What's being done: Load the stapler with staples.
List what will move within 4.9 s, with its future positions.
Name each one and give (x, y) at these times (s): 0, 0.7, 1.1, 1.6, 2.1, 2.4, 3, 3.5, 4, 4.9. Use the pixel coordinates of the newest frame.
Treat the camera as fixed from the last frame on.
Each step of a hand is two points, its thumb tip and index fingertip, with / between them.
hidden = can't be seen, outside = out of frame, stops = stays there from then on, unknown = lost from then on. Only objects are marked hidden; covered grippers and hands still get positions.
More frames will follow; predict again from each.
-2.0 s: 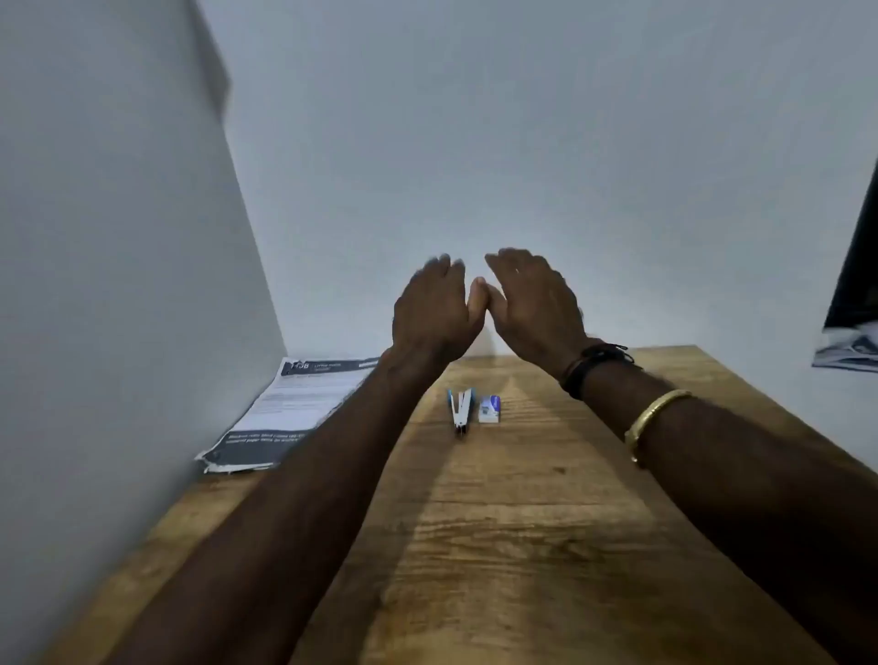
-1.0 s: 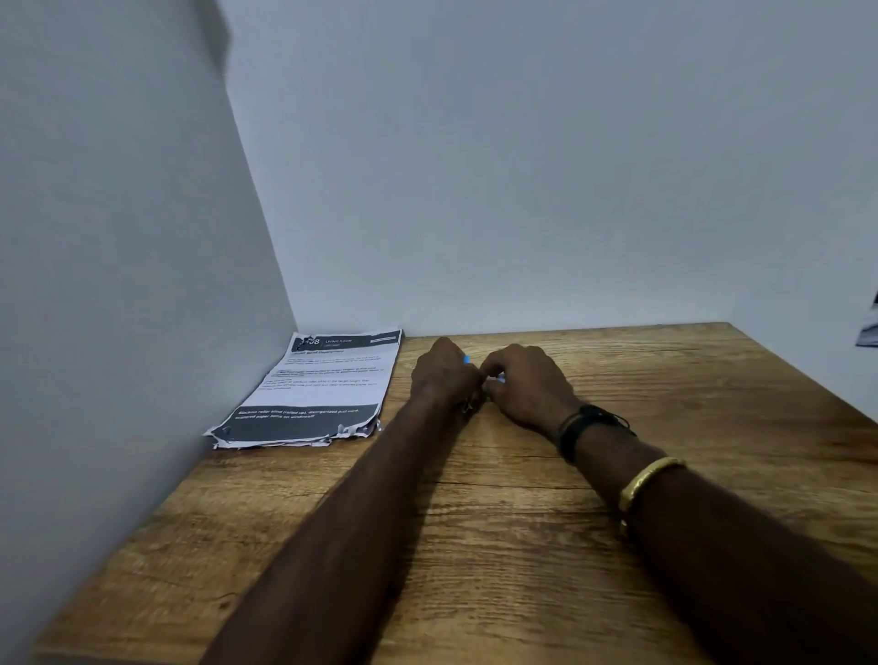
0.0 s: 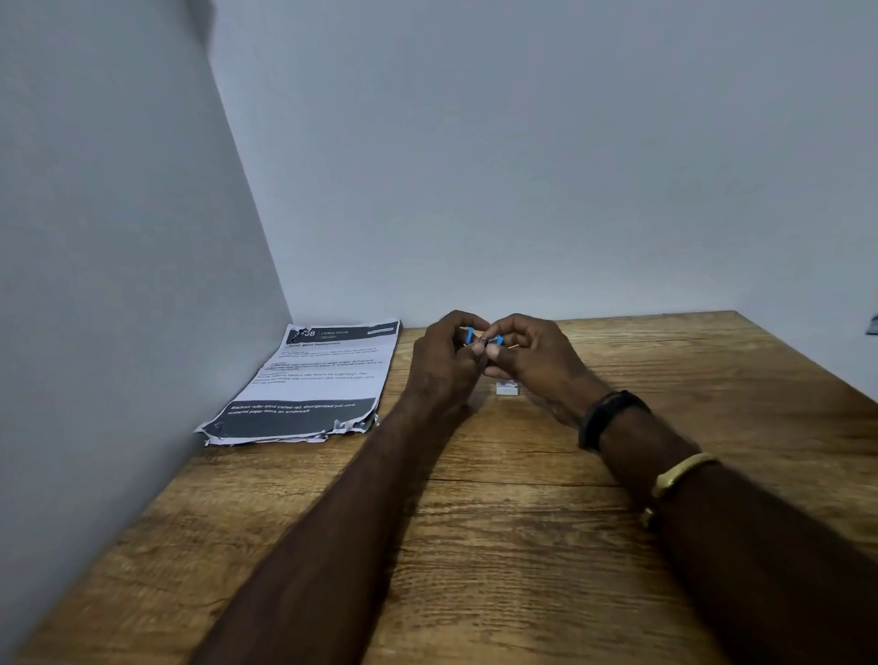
metal stapler with blue tips: (481, 352) (484, 367) (490, 366) (483, 363) (471, 347) (466, 350) (468, 379) (455, 384) (485, 387) (487, 391)
left hand: (476, 346)/(484, 330) (483, 347)/(483, 332) (487, 337)/(489, 337) (459, 329)/(460, 327) (422, 338)/(416, 322) (428, 343)/(427, 329) (446, 341)/(460, 337) (446, 327)/(468, 336) (512, 357)/(509, 382) (506, 364)/(510, 366)
right hand: (490, 353)/(486, 342) (494, 348)/(497, 331) (495, 349)/(495, 333) (513, 340)/(511, 323) (514, 350)/(515, 341) (512, 354)/(508, 350) (470, 389)/(475, 372) (459, 387)/(468, 381) (508, 353)/(506, 348) (529, 350)/(528, 347)

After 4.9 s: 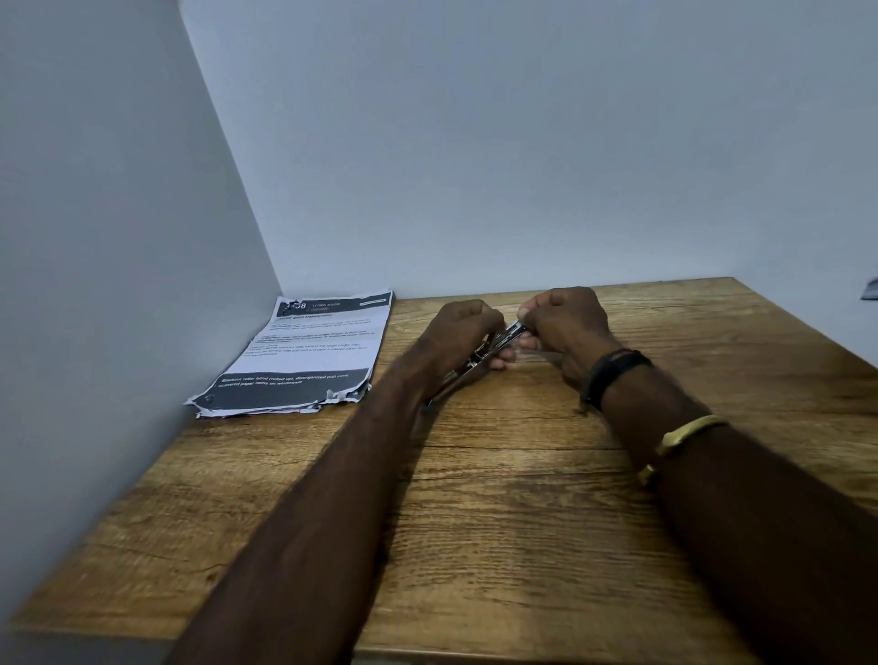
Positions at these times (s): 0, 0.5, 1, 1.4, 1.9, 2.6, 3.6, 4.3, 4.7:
metal stapler with blue tips: (480, 358) (496, 340) (490, 329) (490, 327) (487, 330) (491, 331) (466, 339) (449, 350) (449, 350)
small blue and white staple box: (498, 342) (498, 342) (498, 342) (498, 342) (498, 342) (498, 342) (487, 334) (472, 303) (453, 295)
left hand: (500, 330)/(504, 333) (492, 348)/(476, 333) (482, 333)/(467, 319) (486, 338)/(468, 319) (496, 351)/(485, 324) (493, 349)/(480, 318) (463, 355)/(448, 351) (460, 284)/(452, 294) (457, 284)/(442, 296)
right hand: (523, 317)/(522, 314) (530, 325)/(517, 327) (519, 317)/(499, 317) (502, 323)/(486, 323) (492, 321)/(518, 318) (495, 317)/(513, 327) (495, 330)/(502, 329) (482, 319)/(483, 301) (469, 309)/(472, 285)

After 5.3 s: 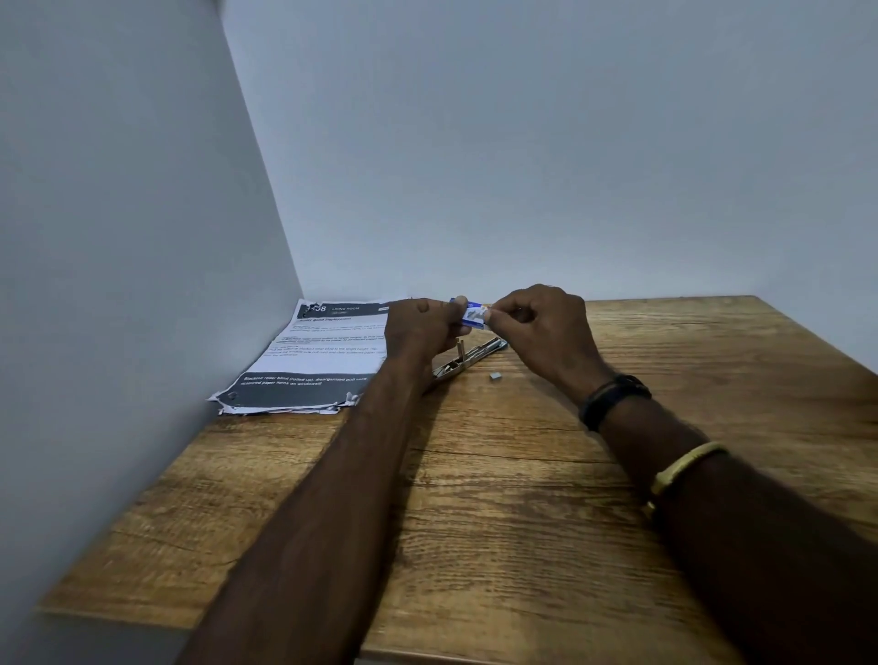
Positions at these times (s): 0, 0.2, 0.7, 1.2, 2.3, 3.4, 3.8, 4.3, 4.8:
short strip of staples: (495, 376) (495, 376) (495, 376) (495, 376) (495, 376) (495, 376) (494, 377) (497, 314) hidden
right hand: (490, 311)/(491, 311) (509, 310)/(503, 311) (504, 311)/(502, 311) (507, 320)/(505, 328) (517, 344)/(511, 351) (506, 343)/(503, 347) (493, 379)/(488, 377) (498, 310)/(496, 312) (502, 317)/(499, 314)

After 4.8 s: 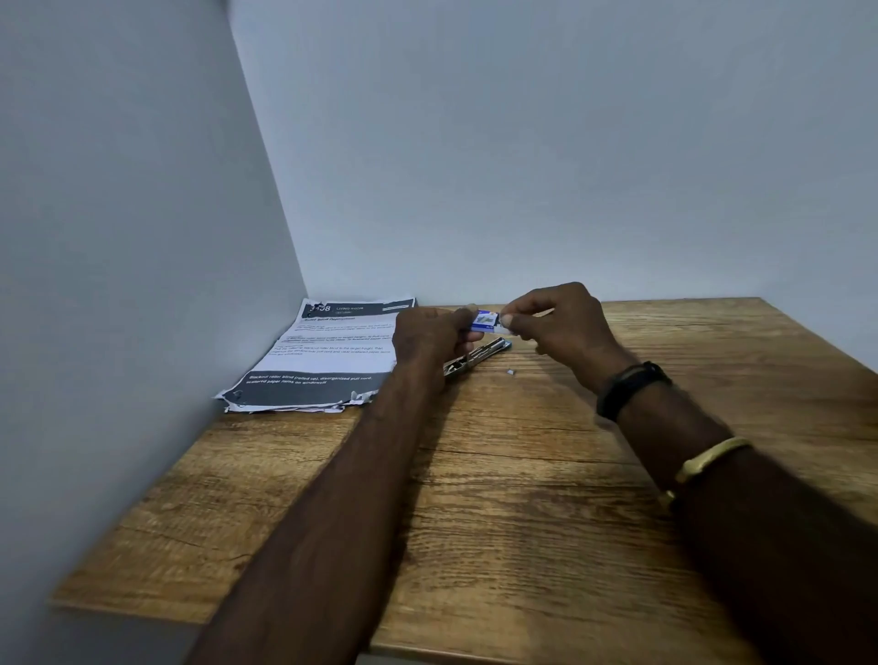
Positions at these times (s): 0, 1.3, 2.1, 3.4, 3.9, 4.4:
metal stapler with blue tips: (476, 357) (476, 357) (476, 357) (497, 347) stops
small blue and white staple box: (484, 321) (484, 321) (498, 324) hidden (537, 363) (537, 363)
left hand: (476, 309)/(471, 320) (474, 305)/(460, 314) (478, 308)/(484, 314) (480, 356)/(485, 345) (495, 356)/(495, 341) (496, 358)/(497, 342)
right hand: (507, 317)/(504, 314) (506, 326)/(505, 315) (494, 335)/(503, 317) (519, 334)/(516, 340) (531, 334)/(519, 331) (521, 331)/(517, 326)

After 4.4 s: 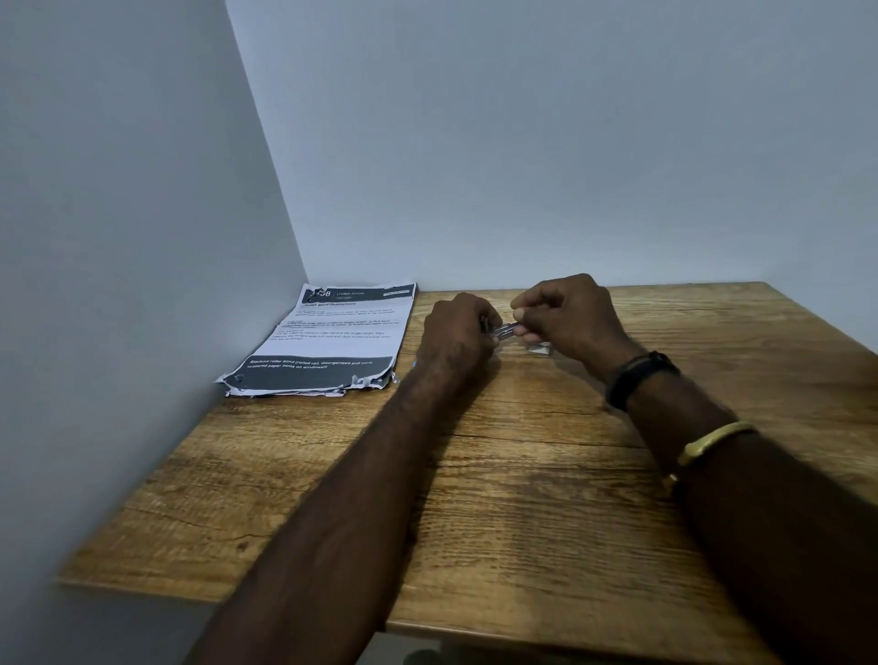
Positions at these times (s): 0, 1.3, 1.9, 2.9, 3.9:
left hand: (497, 342)/(499, 326) (503, 334)/(495, 306) (499, 333)/(491, 306) (493, 328)/(485, 302) (485, 332)/(507, 303)

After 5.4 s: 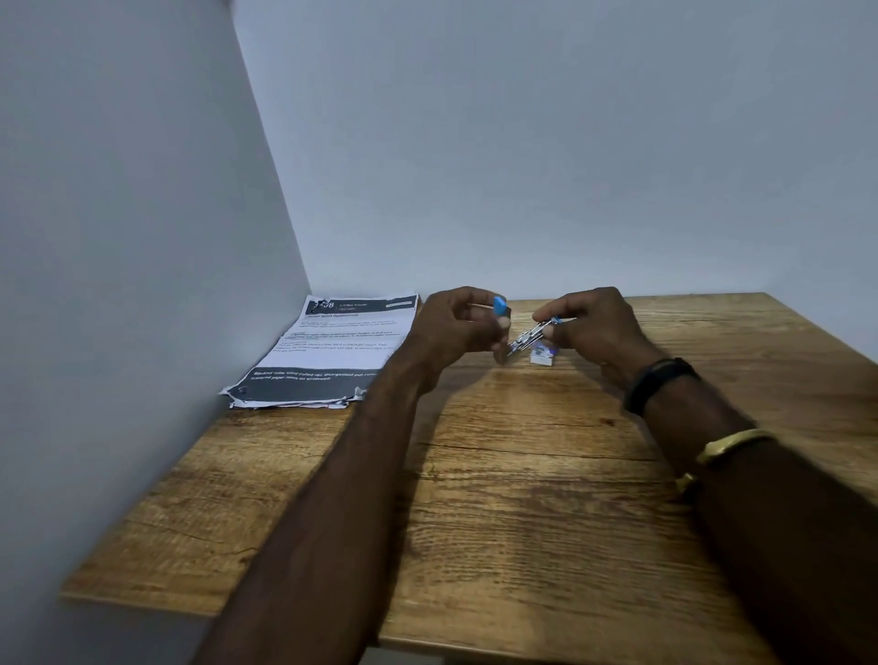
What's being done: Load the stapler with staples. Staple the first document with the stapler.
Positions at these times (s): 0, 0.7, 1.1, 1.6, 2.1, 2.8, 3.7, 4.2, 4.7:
metal stapler with blue tips: (519, 337) (523, 345) (529, 346) (535, 334) (537, 393) (533, 393) (527, 379) stops
printed paper sheet with dark bands: (336, 350) (336, 350) (336, 350) (336, 350) (336, 350) (336, 350) (344, 346) (348, 318) (406, 335)
left hand: (505, 325)/(503, 315) (528, 333)/(520, 335) (533, 344)/(517, 339) (520, 340)/(511, 331) (506, 361)/(509, 342) (499, 356)/(508, 347) (308, 350)/(305, 340) (303, 328)/(301, 321) (347, 308)/(342, 287)
right hand: (546, 334)/(538, 316) (522, 300)/(511, 312) (515, 315)/(511, 323) (517, 305)/(521, 323) (503, 370)/(535, 352) (502, 360)/(529, 359) (399, 336)/(413, 328) (398, 314)/(407, 305) (466, 304)/(464, 287)

